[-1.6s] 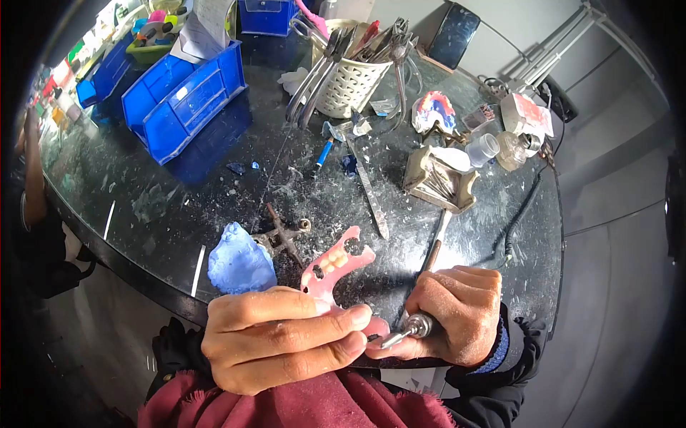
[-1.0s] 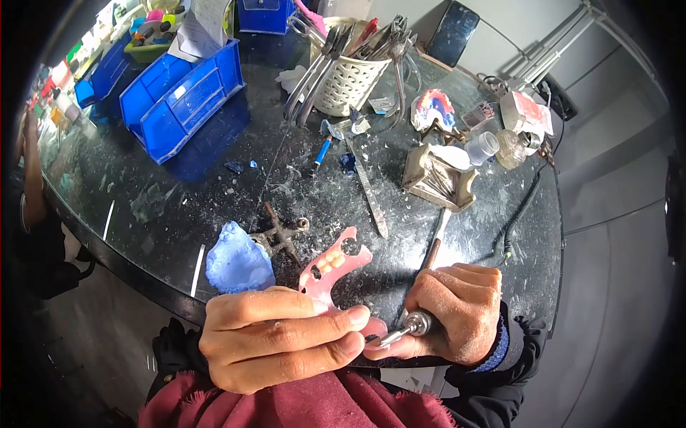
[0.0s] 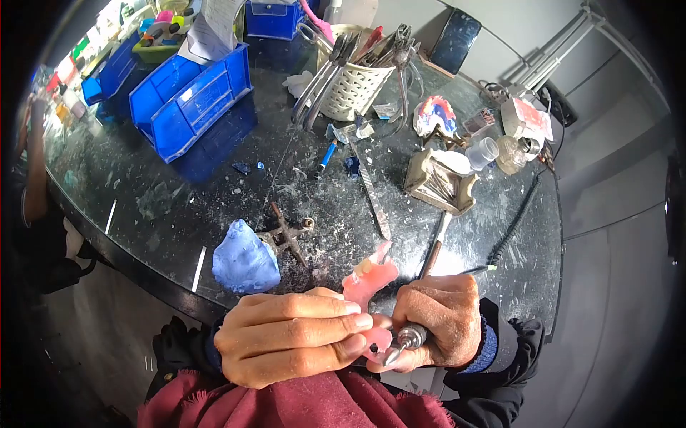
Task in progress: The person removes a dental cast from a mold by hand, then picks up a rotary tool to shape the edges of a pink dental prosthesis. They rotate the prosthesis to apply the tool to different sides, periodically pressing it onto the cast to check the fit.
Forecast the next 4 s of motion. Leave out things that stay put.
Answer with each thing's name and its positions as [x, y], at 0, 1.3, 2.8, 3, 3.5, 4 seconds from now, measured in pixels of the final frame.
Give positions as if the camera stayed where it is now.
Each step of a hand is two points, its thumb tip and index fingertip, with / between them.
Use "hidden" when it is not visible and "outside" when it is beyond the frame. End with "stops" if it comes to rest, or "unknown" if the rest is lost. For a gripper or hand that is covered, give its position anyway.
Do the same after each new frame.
pink partial denture: [359, 295] [328, 279] [363, 299] [361, 297] [359, 297] [334, 298]
rotary handpiece with metal bur: [413, 336] [422, 317] [416, 337] [418, 330] stops
left hand: [367, 335]/[357, 334] [358, 316]/[362, 322] [355, 349]/[366, 339] [365, 339]/[356, 348] [363, 341]/[354, 348] [359, 335]/[359, 345]
right hand: [363, 369]/[397, 326] [378, 324]/[433, 298] [375, 356]/[399, 303] [374, 352]/[409, 301] [374, 351]/[395, 298] [368, 368]/[427, 319]

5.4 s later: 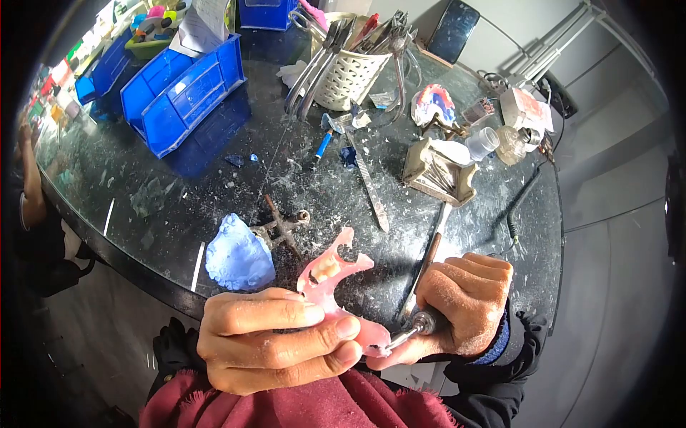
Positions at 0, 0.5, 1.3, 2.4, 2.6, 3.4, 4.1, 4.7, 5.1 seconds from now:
pink partial denture: [325, 297] [328, 299] [345, 294] [340, 287] [327, 277] [320, 292] [342, 294] [320, 317] [339, 309]
rotary handpiece with metal bur: [424, 322] [425, 323] [423, 325] [442, 336] [464, 354] [466, 316] [459, 302] [468, 312] [487, 338]
left hand: [353, 317]/[357, 341] [351, 323]/[358, 341] [358, 335]/[364, 340] [355, 330]/[357, 336] [351, 309]/[355, 320] [348, 310]/[352, 322] [350, 304]/[365, 320] [349, 313]/[358, 340] [359, 370]/[345, 222]
right hand: [366, 353]/[437, 307] [369, 355]/[440, 310] [366, 365]/[419, 315] [374, 374]/[420, 321] [379, 361]/[399, 319] [391, 327]/[396, 282] [399, 308]/[410, 292] [398, 350]/[394, 307] [411, 354]/[409, 331]

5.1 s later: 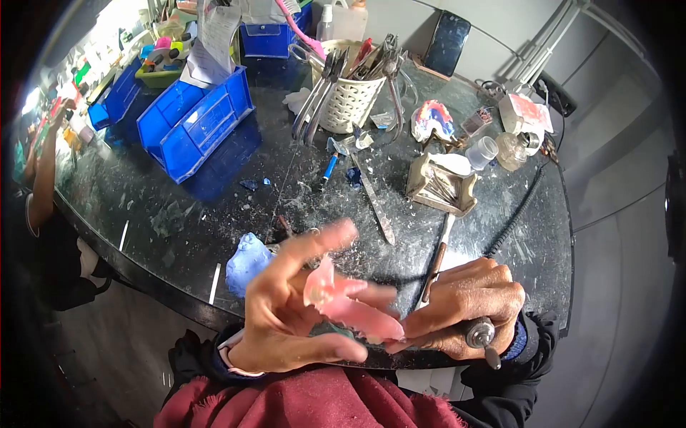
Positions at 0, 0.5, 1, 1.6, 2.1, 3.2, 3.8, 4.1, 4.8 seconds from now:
pink partial denture: [343, 308] [345, 313] [346, 313] [337, 309] [345, 318] [339, 307] [326, 301] [331, 305] [353, 307]
rotary handpiece with metal bur: [479, 333] [428, 318] [424, 323] [452, 326] [474, 305] [470, 292] [465, 304] [461, 305] [481, 283]
left hand: [361, 361]/[346, 234] [359, 348]/[365, 299] [355, 348]/[359, 286] [358, 338]/[352, 293] [364, 328]/[352, 295] [367, 335]/[332, 283] [348, 338]/[343, 271] [356, 346]/[334, 285] [305, 330]/[334, 293]
right hand: [410, 349]/[406, 328] [374, 360]/[420, 311] [373, 361]/[413, 313] [384, 354]/[402, 311] [394, 326]/[401, 304] [407, 318]/[399, 300] [391, 330]/[397, 298] [390, 324]/[392, 300] [416, 291]/[411, 275]

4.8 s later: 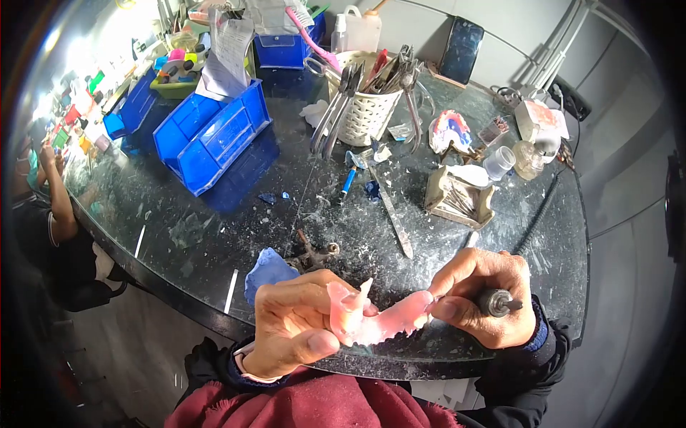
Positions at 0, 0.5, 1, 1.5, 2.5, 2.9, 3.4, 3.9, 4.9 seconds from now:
pink partial denture: [370, 325] [378, 315] [382, 308] [374, 330] [370, 339] [381, 319] [381, 311] [381, 315] [380, 306]
rotary handpiece with metal bur: [494, 303] [505, 297] [506, 298] [498, 302] [465, 333] [426, 321] [417, 320] [418, 321] [459, 330]
left hand: [323, 348]/[351, 311] [341, 340]/[350, 295] [356, 334]/[354, 267] [356, 324]/[365, 280] [378, 344]/[375, 309] [385, 351]/[357, 323] [382, 334]/[366, 311] [378, 338]/[366, 315] [377, 322]/[368, 304]
right hand: [431, 310]/[427, 294] [446, 308]/[437, 295] [449, 311]/[439, 301] [432, 324]/[428, 285] [402, 360]/[416, 328] [377, 347]/[424, 320] [374, 347]/[413, 321] [377, 344]/[417, 321] [393, 328]/[400, 306]

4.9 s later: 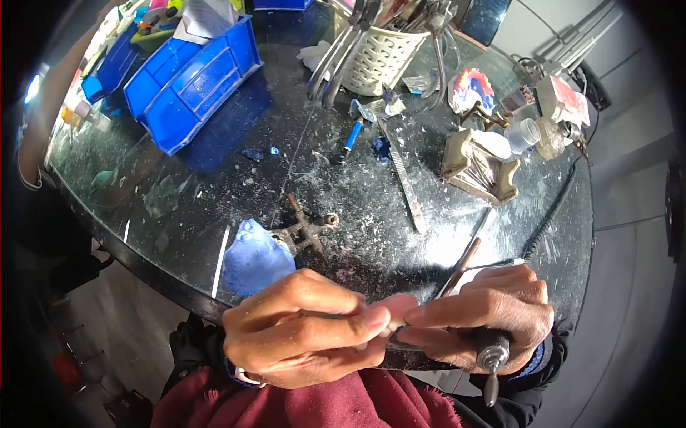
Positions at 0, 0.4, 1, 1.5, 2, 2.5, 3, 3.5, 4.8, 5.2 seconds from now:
pink partial denture: [394, 310] [390, 322] [369, 311] [381, 309] [380, 314] [372, 336] [371, 346] [386, 306] [413, 292] [416, 294]
rotary handpiece with metal bur: [492, 350] [486, 346] [493, 326] [500, 320] [499, 322] [495, 337] [500, 354] [496, 358] [440, 329] [440, 331]
left hand: [386, 325]/[380, 313] [391, 340]/[389, 308] [367, 358]/[379, 255] [355, 349]/[375, 262] [358, 341]/[377, 268] [380, 335]/[394, 290] [371, 351]/[373, 302] [385, 374]/[399, 330] [384, 350]/[386, 326] [383, 353]/[387, 328]
right hand: [408, 338]/[422, 316] [420, 328]/[426, 298] [416, 318]/[432, 279] [425, 323]/[442, 276] [427, 323]/[439, 276] [421, 334]/[428, 294] [410, 366]/[420, 310] [412, 373]/[412, 320] [378, 368]/[434, 319] [376, 370]/[436, 321]

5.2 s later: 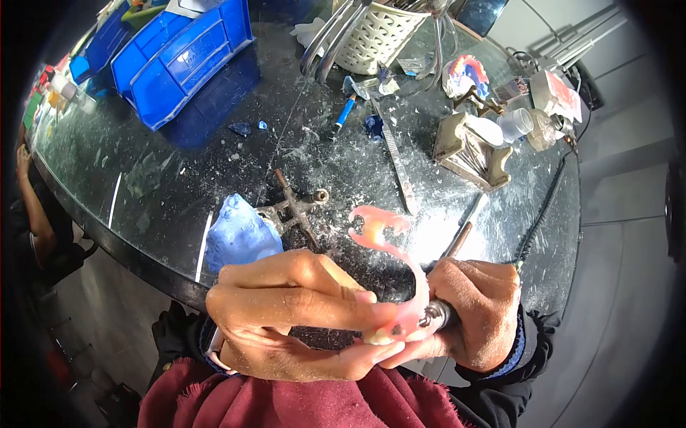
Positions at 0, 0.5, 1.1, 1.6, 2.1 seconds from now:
pink partial denture: [417, 273] [412, 272] [417, 275] [387, 279] [359, 286]
rotary handpiece with metal bur: [438, 315] [439, 309] [437, 317] [436, 327] [450, 342]
left hand: [380, 338]/[388, 310] [382, 329]/[379, 308] [381, 337]/[382, 309] [368, 319]/[357, 302] [377, 310]/[351, 315]
right hand: [372, 357]/[433, 304] [375, 351]/[438, 301] [369, 355]/[438, 304] [378, 340]/[467, 317] [433, 295]/[486, 296]

